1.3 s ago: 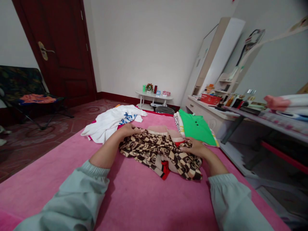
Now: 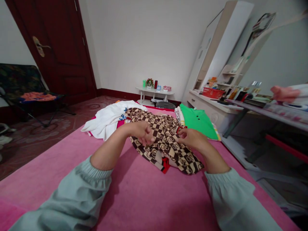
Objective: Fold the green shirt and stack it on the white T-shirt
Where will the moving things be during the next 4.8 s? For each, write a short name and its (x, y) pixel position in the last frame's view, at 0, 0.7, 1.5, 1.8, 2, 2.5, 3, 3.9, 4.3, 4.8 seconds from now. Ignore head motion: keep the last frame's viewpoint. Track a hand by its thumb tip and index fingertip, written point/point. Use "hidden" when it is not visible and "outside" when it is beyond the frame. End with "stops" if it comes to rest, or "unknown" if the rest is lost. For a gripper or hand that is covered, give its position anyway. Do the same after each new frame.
brown checkered shirt: (163, 138) (165, 134) (152, 145) (149, 144) (151, 149) (158, 160) (158, 156) (155, 149) (153, 152) (155, 157)
left hand: (154, 141)/(153, 140) (158, 126)/(158, 129) (158, 146)/(154, 134) (154, 166)/(160, 151) (148, 186)/(158, 176) (161, 143)/(161, 142) (162, 137)/(161, 130) (160, 134)/(160, 130) (142, 122)/(145, 112) (139, 129)/(142, 127)

